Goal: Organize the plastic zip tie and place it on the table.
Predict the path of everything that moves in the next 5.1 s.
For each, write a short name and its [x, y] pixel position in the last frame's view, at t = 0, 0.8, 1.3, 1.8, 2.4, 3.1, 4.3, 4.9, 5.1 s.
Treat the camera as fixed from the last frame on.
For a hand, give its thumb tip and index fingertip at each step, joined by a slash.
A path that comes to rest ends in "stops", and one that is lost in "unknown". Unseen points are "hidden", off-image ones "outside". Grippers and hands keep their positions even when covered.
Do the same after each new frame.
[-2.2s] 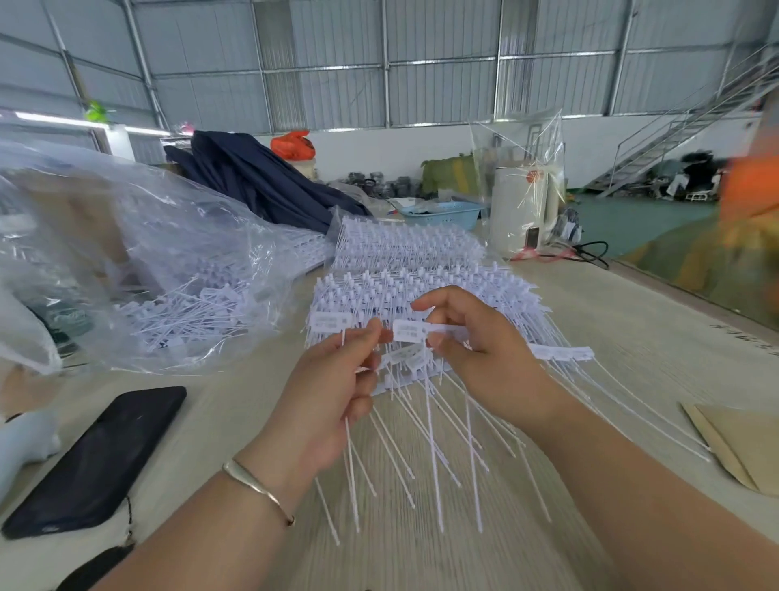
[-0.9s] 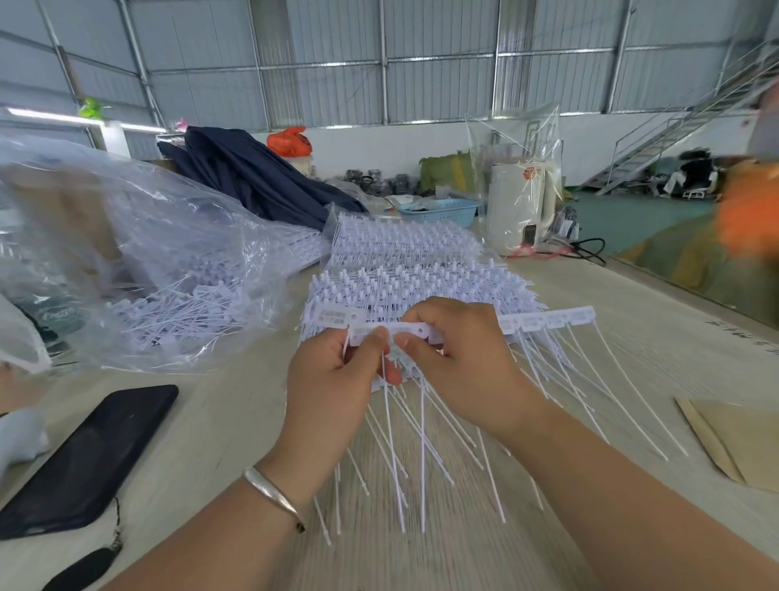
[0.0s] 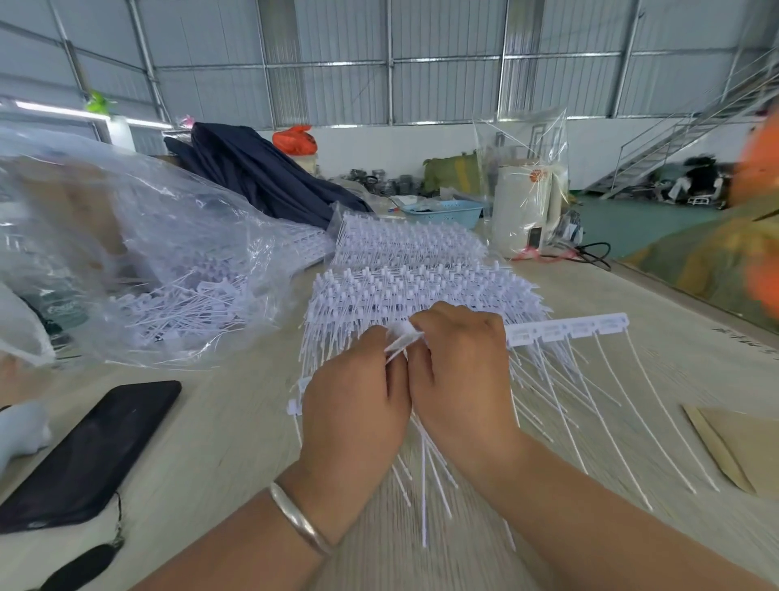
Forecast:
strip of joined white zip ties: [511, 334] [446, 325] [446, 342] [509, 344] [428, 333] [512, 340] [431, 318] [522, 329] [526, 345]
bunch of loose white zip ties: [400, 338] [343, 312] [367, 325] [390, 321] [343, 316] [388, 318] [355, 303] [352, 408] [345, 316]
left hand: [399, 346]/[399, 364] [396, 318]/[404, 344] [380, 319]/[379, 357] [373, 328]/[372, 358] [409, 325]/[401, 352] [380, 335]/[378, 371] [394, 307]/[399, 333] [356, 335]/[358, 354] [360, 314]/[368, 345]
right hand: [430, 340]/[420, 355] [414, 317]/[414, 340] [393, 330]/[413, 353] [404, 328]/[419, 353] [421, 334]/[411, 340] [415, 346]/[427, 365] [418, 317]/[417, 327] [408, 324]/[424, 356] [420, 316]/[415, 328]

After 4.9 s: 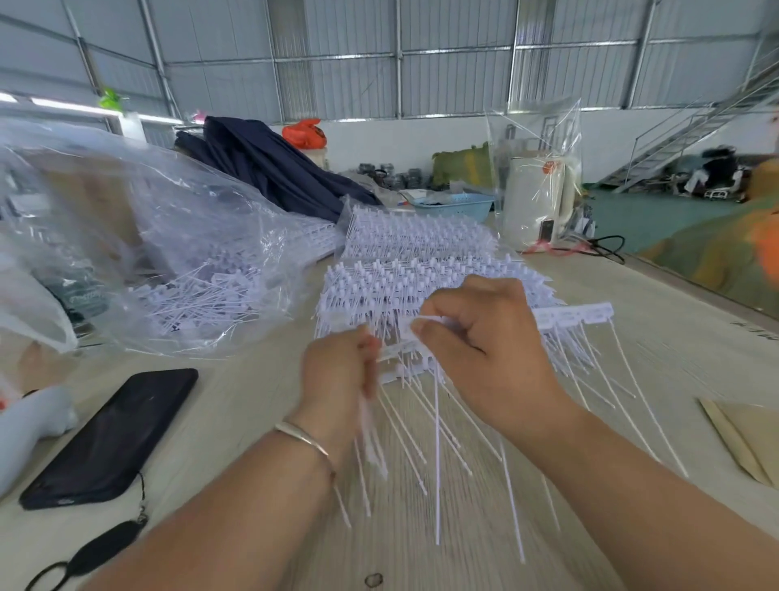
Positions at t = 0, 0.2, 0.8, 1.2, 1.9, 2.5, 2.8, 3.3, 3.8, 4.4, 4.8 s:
strip of joined white zip ties: [538, 318] [541, 335] [468, 333] [462, 323] [563, 333] [533, 345] [488, 304] [476, 295] [468, 309] [562, 262] [585, 275]
bunch of loose white zip ties: [365, 396] [359, 305] [375, 313] [370, 307] [398, 314] [414, 315] [415, 304] [371, 282] [367, 286] [366, 293] [351, 290]
left hand: [369, 325]/[372, 343] [373, 303]/[382, 335] [426, 328]/[416, 341] [417, 317]/[412, 337] [411, 320]/[428, 359] [405, 325]/[398, 348] [405, 302]/[403, 333] [408, 278]/[429, 328] [415, 294]/[394, 340] [370, 307]/[374, 345] [370, 289]/[378, 321]
right hand: [422, 313]/[438, 344] [434, 306]/[429, 318] [433, 332]/[420, 304] [441, 319]/[440, 336] [434, 313]/[446, 337] [427, 317]/[433, 350] [430, 292]/[415, 274] [452, 297]/[442, 309] [439, 310]/[427, 322] [446, 314]/[443, 331] [489, 281]/[467, 258]

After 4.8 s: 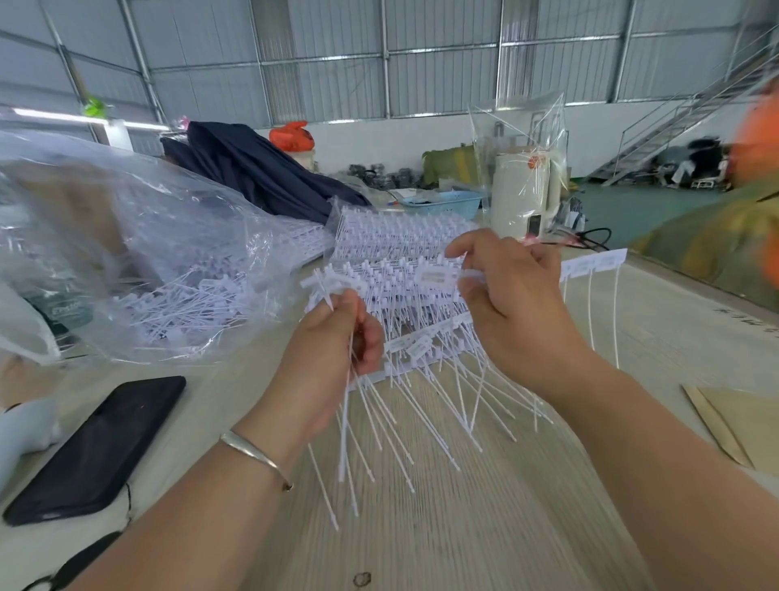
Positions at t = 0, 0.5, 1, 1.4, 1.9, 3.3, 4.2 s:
strip of joined white zip ties: [562, 267] [570, 267] [460, 311] [464, 311] [512, 318] [418, 317] [439, 304]
bunch of loose white zip ties: [333, 290] [336, 286] [356, 295] [353, 301] [389, 322] [348, 287] [361, 287]
left hand: [353, 288]/[361, 320] [401, 311]/[348, 327] [404, 308]/[412, 327] [395, 306]/[405, 331] [380, 327]/[382, 332] [393, 301]/[399, 333] [380, 295]/[388, 329]
right hand: [469, 276]/[447, 254] [478, 262]/[453, 259] [421, 307]/[415, 297] [420, 303]/[423, 321] [422, 315]/[413, 332] [416, 311]/[411, 332] [421, 302]/[411, 319]

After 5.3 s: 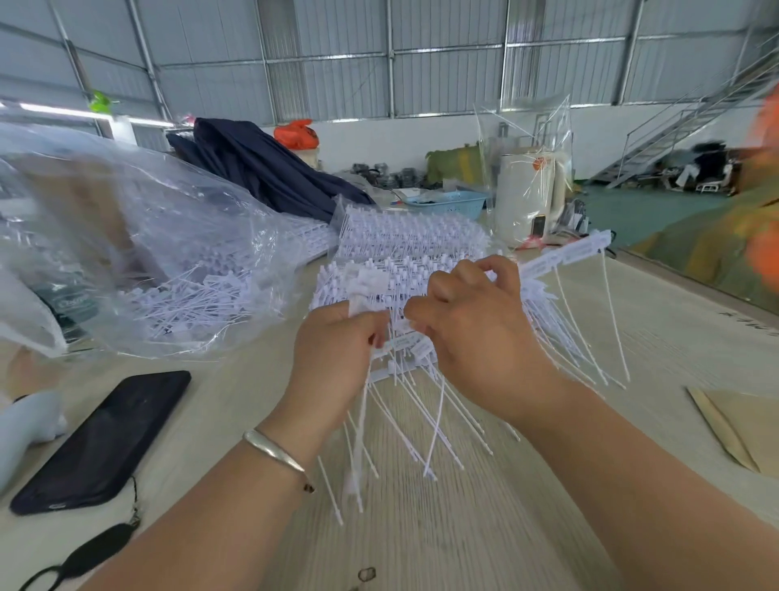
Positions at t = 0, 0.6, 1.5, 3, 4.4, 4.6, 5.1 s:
strip of joined white zip ties: [526, 269] [486, 277] [456, 296] [516, 338] [521, 340] [516, 331] [413, 319]
bunch of loose white zip ties: [360, 290] [357, 279] [382, 294] [408, 326] [399, 315] [397, 313] [340, 291]
left hand: [376, 313]/[372, 342] [385, 291]/[378, 313] [416, 315]/[422, 342] [397, 335]/[399, 368] [394, 316]/[383, 360] [385, 313]/[383, 352] [391, 293]/[384, 344]
right hand: [452, 334]/[428, 329] [471, 281]/[442, 252] [431, 289]/[424, 286] [425, 331]/[435, 347] [416, 323]/[418, 343] [415, 315]/[408, 337] [412, 311]/[412, 342]

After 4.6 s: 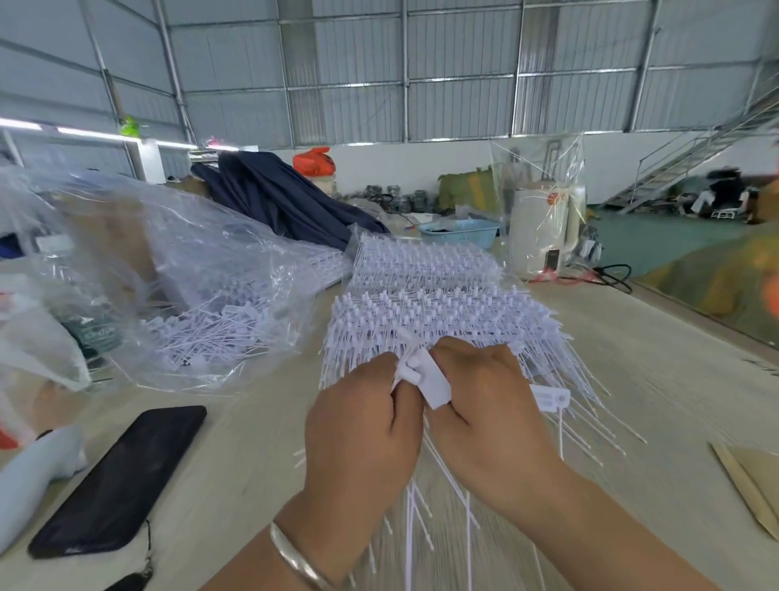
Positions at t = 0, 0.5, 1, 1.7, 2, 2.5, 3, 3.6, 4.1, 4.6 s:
strip of joined white zip ties: [536, 397] [432, 376] [432, 375] [435, 362] [455, 376] [450, 385] [484, 368] [447, 374] [462, 382] [452, 378]
bunch of loose white zip ties: [416, 370] [360, 346] [359, 343] [365, 342] [369, 341] [396, 345] [364, 347] [375, 336] [377, 341] [403, 347]
left hand: [405, 372]/[401, 409] [410, 349]/[402, 401] [417, 371]/[414, 403] [411, 354]/[408, 394] [421, 373]/[422, 399] [424, 372]/[425, 404] [406, 361]/[397, 394] [405, 357]/[404, 352] [421, 363]/[388, 386] [427, 366]/[425, 394]
right hand: [435, 374]/[427, 397] [431, 368]/[429, 397] [426, 368]/[430, 397] [438, 351]/[435, 379] [449, 370]/[449, 394] [449, 368]/[456, 395] [463, 355]/[478, 377] [447, 386]/[435, 372] [440, 384]/[425, 358] [436, 379]/[432, 380]

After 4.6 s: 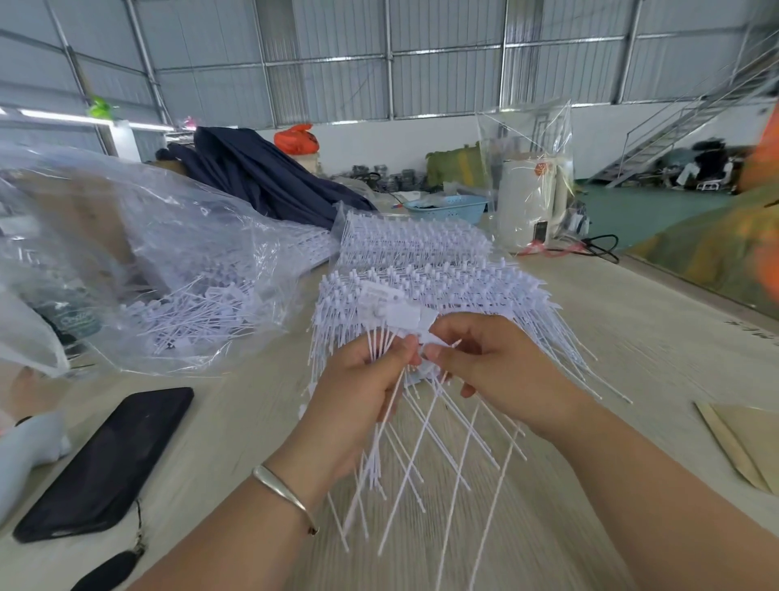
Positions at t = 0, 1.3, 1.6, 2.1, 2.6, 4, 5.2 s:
strip of joined white zip ties: [441, 346] [459, 340] [436, 348] [433, 355] [427, 327] [476, 364] [436, 356]
bunch of loose white zip ties: [389, 317] [408, 323] [403, 318] [416, 326] [353, 299] [408, 326] [365, 315]
left hand: [415, 335]/[413, 362] [405, 342]/[420, 377] [389, 332]/[407, 368] [399, 341]/[398, 375] [378, 299]/[398, 343] [432, 361]/[415, 393] [416, 349]/[400, 365]
right hand: [424, 348]/[420, 349] [429, 339]/[441, 356] [414, 345]/[399, 357] [412, 348]/[422, 377] [420, 334]/[422, 343] [466, 368]/[490, 376] [435, 366]/[421, 345]

